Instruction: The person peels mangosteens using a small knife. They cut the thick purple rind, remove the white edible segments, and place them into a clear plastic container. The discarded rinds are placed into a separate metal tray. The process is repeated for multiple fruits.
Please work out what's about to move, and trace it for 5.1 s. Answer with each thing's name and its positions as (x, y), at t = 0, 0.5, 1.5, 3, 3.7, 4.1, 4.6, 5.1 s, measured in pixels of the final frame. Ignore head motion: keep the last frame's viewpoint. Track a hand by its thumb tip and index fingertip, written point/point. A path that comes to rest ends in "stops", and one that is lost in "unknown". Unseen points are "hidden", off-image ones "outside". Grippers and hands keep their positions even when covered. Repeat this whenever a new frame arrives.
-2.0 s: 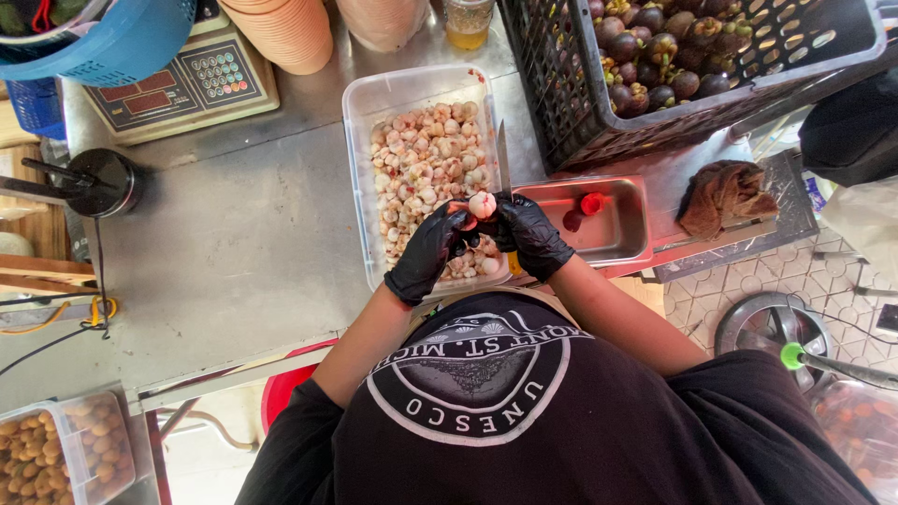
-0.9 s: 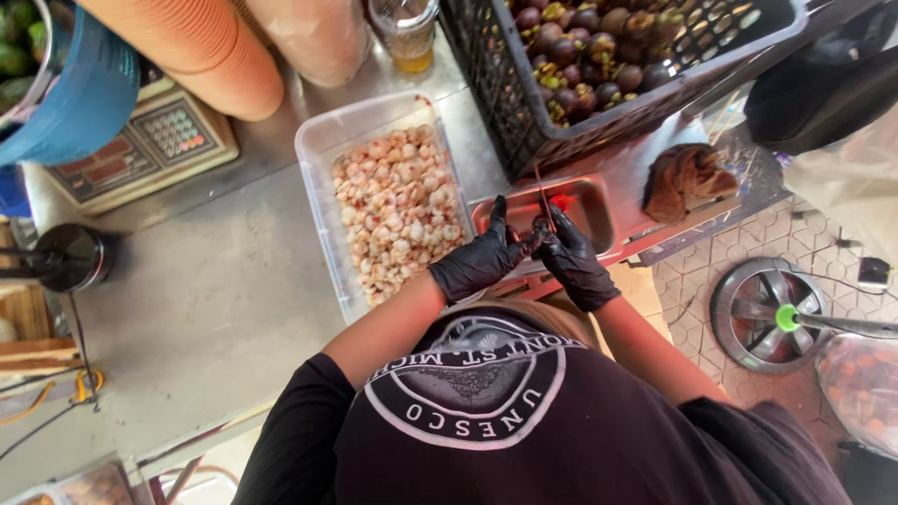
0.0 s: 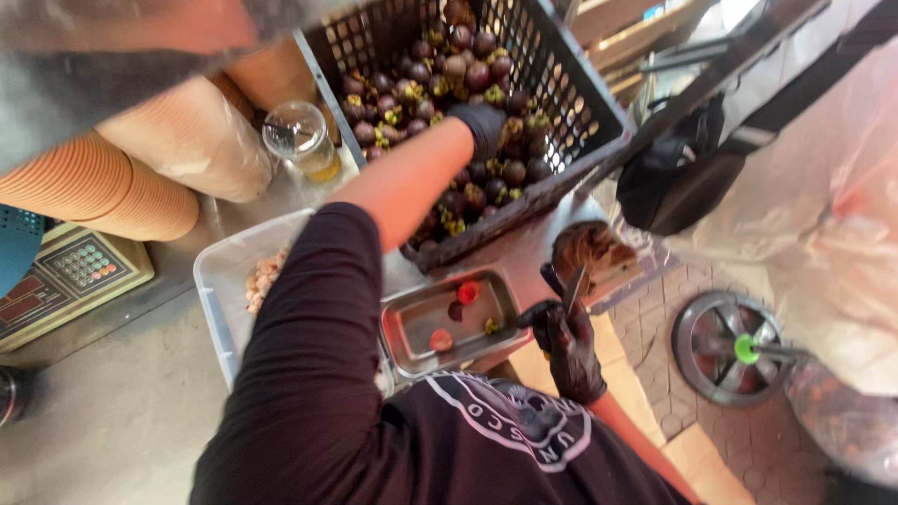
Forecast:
small knife with yellow handle: (570, 297) (412, 314) (348, 333) (395, 336) (351, 374) (348, 372) (343, 373) (382, 362)
purple mangosteen: hidden (391, 276) (348, 322) (368, 327) (343, 334) (331, 334) (346, 342) (328, 332)
left hand: (486, 148)/(492, 138) (335, 278)/(373, 261) (342, 356)/(328, 320) (332, 347)/(362, 337) (294, 339)/(336, 323) (282, 344)/(318, 321) (298, 352)/(332, 329) (292, 332)/(305, 303)
right hand: (556, 311)/(550, 275) (415, 319)/(400, 280) (362, 365)/(360, 324) (399, 325)/(407, 361) (394, 399)/(356, 373) (388, 400)/(354, 363) (371, 395)/(341, 363) (382, 340)/(377, 359)

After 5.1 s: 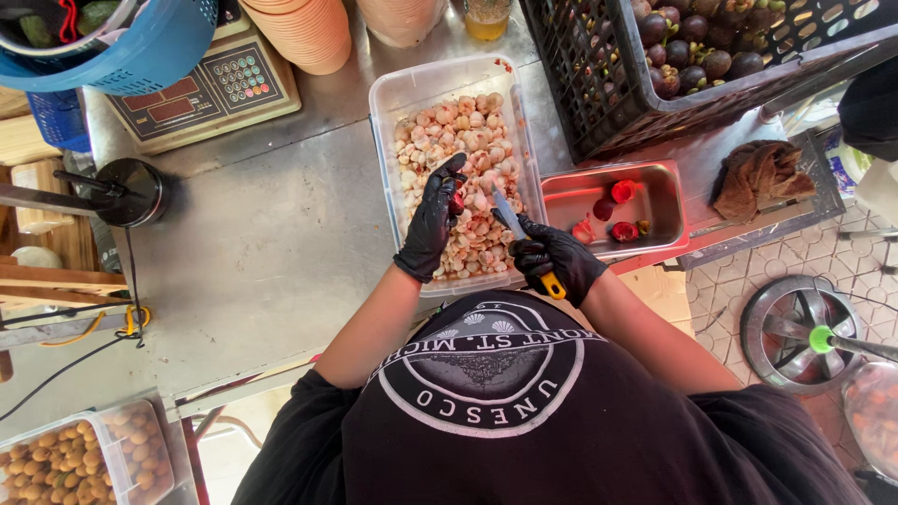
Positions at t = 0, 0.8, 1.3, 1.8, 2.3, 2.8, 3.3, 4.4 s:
small knife with yellow handle: (522, 238) (679, 227) (762, 186) (747, 136) (516, 177) (489, 168) (498, 180) (501, 221)
purple mangosteen: (456, 203) (582, 201) stops
purple mangosteen: hidden hidden hidden (655, 81) (503, 167) (481, 174) (486, 176) (482, 202)
left hand: (449, 185)/(461, 160) (611, 152)/(619, 112) (701, 49)/(708, 18) (661, 29)/(680, 60) (509, 159)/(521, 156) (509, 176)/(495, 157) (498, 184)/(502, 157) (474, 183)/(502, 183)
right hand: (526, 218)/(519, 234) (681, 257)/(670, 231) (782, 220)/(749, 190) (764, 138)/(745, 81) (527, 198)/(514, 149) (504, 192)/(501, 164) (511, 185)/(503, 165) (538, 254)/(510, 214)

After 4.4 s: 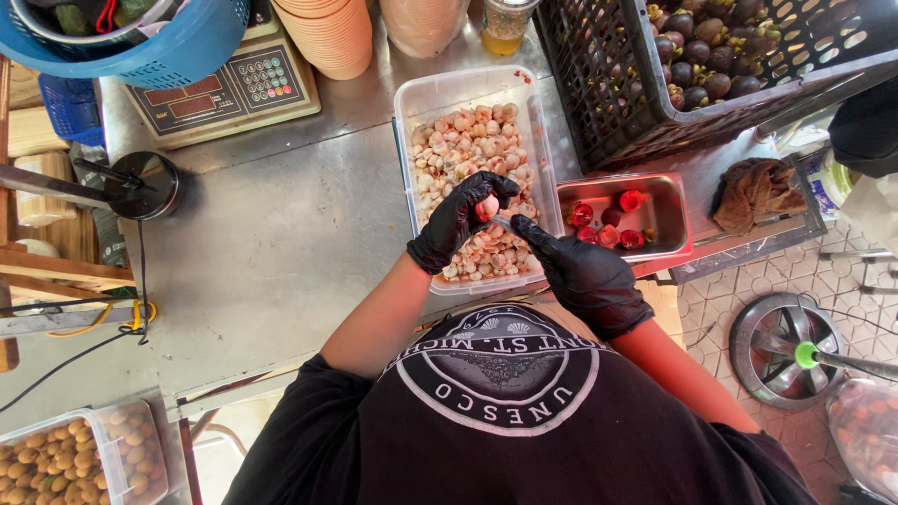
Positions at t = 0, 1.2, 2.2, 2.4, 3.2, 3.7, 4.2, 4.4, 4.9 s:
small knife with yellow handle: (508, 224) (592, 219) (765, 195) (764, 175) (510, 177) (506, 169) (544, 184) (578, 202) (617, 206)
purple mangosteen: (487, 208) (502, 187) (587, 229) (587, 229) (587, 229) (587, 229) hidden hidden hidden
purple mangosteen: hidden hidden (648, 7) outside (498, 172) (506, 172) (536, 175) (535, 184) (509, 177)
left hand: (482, 187)/(508, 189) (506, 164)/(515, 147) (635, 24)/outside (722, 34)/outside (526, 187)/(500, 136) (529, 180)/(512, 143) (542, 187)/(540, 144) (527, 184)/(538, 156) (492, 161)/(516, 144)
right hand: (543, 258)/(517, 218) (607, 217)/(587, 191) (783, 197)/(753, 174) (783, 182)/(749, 143) (532, 194)/(510, 159) (523, 194)/(522, 159) (557, 197)/(539, 165) (587, 186)/(570, 211) (626, 214)/(619, 204)

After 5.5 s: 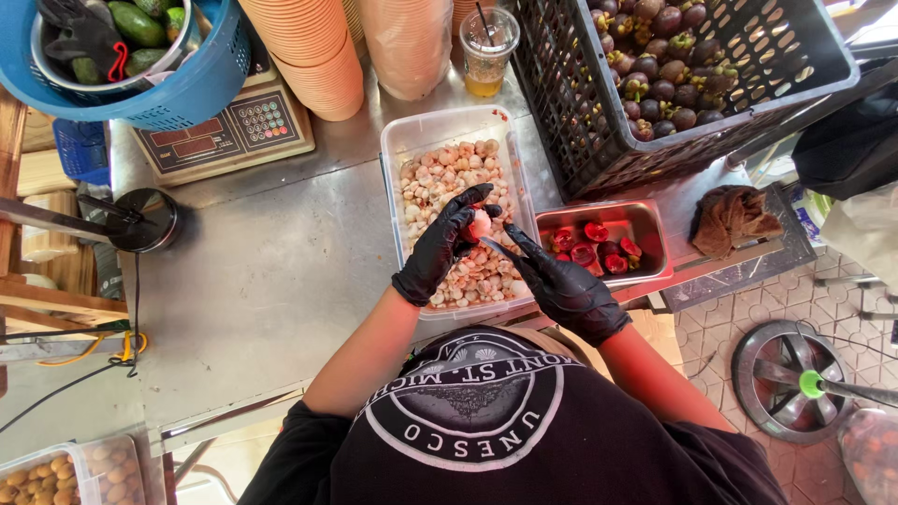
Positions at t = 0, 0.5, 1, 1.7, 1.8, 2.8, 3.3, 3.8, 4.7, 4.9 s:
small knife with yellow handle: (501, 248) (516, 262) (494, 243) (533, 246) (535, 261) (664, 251) (688, 235) (600, 228) (503, 199) (509, 191)
purple mangosteen: (477, 224) (467, 228) (455, 233) (429, 214) (436, 199) hidden hidden hidden hidden hidden
purple mangosteen: hidden hidden hidden hidden hidden hidden (662, 72) (571, 194) (498, 197) (505, 193)
left hand: (466, 209)/(486, 190) (456, 212)/(472, 201) (447, 216)/(462, 205) (416, 197)/(435, 182) (424, 183)/(443, 167) (583, 101)/(578, 85) (670, 105)/(673, 60) (535, 179)/(575, 163) (522, 206)/(505, 168) (525, 202)/(510, 162)
right hand: (521, 274)/(512, 229) (517, 243)/(498, 252) (500, 240)/(484, 227) (548, 260)/(547, 254) (558, 273)/(554, 270) (682, 269)/(676, 243) (733, 266)/(687, 237) (610, 226)/(580, 187) (517, 238)/(517, 203) (524, 225)/(525, 194)

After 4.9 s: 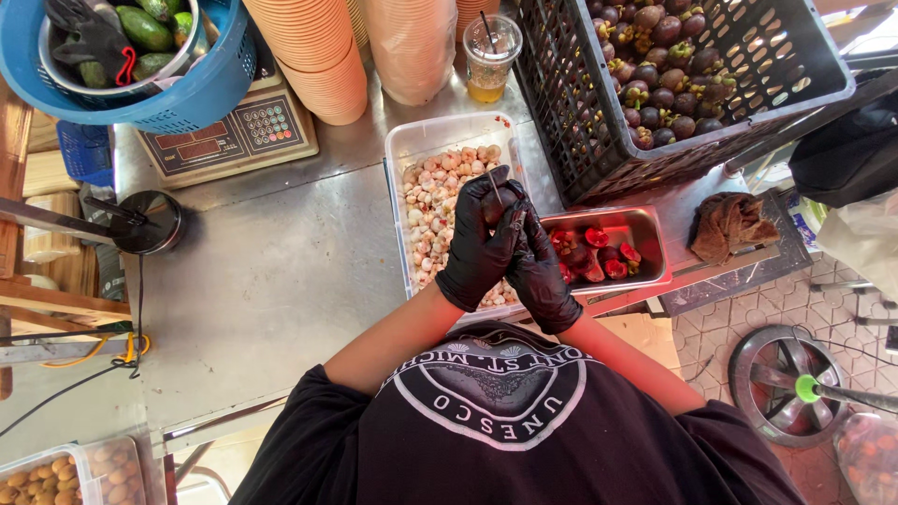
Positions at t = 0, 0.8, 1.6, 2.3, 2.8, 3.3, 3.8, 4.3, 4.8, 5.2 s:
small knife with yellow handle: (502, 203) (542, 238) (498, 245) (483, 236) (478, 241) (474, 244) (470, 234) (473, 227) (490, 243) (471, 244)
purple mangosteen: (498, 206) (494, 231) (473, 221) (466, 216) (463, 229) (456, 218) (457, 218) (459, 212) (442, 215) (445, 225)
left hand: (518, 215)/(503, 176) (501, 225)/(523, 196) (459, 199)/(481, 196) (449, 195)/(472, 192) (465, 209)/(477, 208) (447, 197)/(459, 200) (446, 199)/(455, 195) (440, 196)/(449, 189) (426, 199)/(435, 188) (435, 209)/(451, 200)
right hand: (518, 237)/(519, 207) (553, 228)/(543, 257) (528, 281)/(510, 243) (507, 269)/(492, 242) (518, 280)/(495, 252) (487, 266)/(477, 237) (490, 262)/(471, 231) (484, 262)/(476, 233) (496, 239)/(478, 223) (505, 275)/(481, 237)

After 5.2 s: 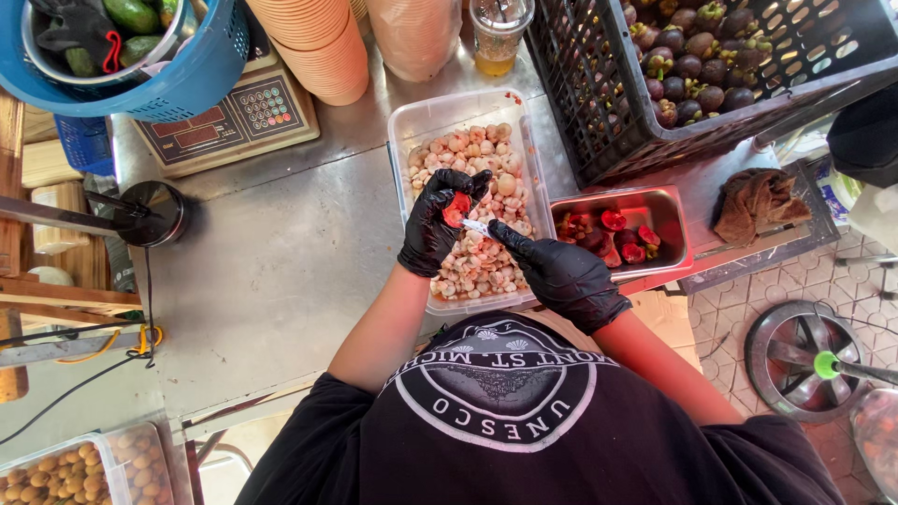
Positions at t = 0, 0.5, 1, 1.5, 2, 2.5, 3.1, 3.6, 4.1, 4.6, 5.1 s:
small knife with yellow handle: (484, 230) (474, 226) (471, 224) (474, 216) (499, 234) (478, 209) (565, 255) (750, 234) (834, 169) (809, 190) (629, 187)
purple mangosteen: (456, 210) (459, 211) (454, 205) (448, 198) (449, 199) (448, 200) (513, 190) hidden hidden hidden hidden
purple mangosteen: hidden hidden hidden hidden hidden hidden hidden hidden hidden (687, 46) (580, 153)
left hand: (446, 194)/(462, 183) (452, 199)/(464, 187) (442, 190)/(449, 177) (434, 187)/(438, 172) (435, 186)/(440, 171) (438, 185)/(439, 167) (498, 169)/(514, 166) (662, 152)/(675, 141) (635, 129)/(644, 102) (692, 71)/(703, 49) (546, 103)/(601, 135)
right hand: (520, 262)/(494, 223) (496, 256)/(476, 226) (506, 240)/(476, 226) (492, 247)/(475, 219) (501, 221)/(481, 214) (502, 247)/(491, 223) (584, 287)/(582, 248) (728, 258)/(746, 211) (831, 199)/(828, 147) (842, 198)/(801, 163) (639, 181)/(605, 141)

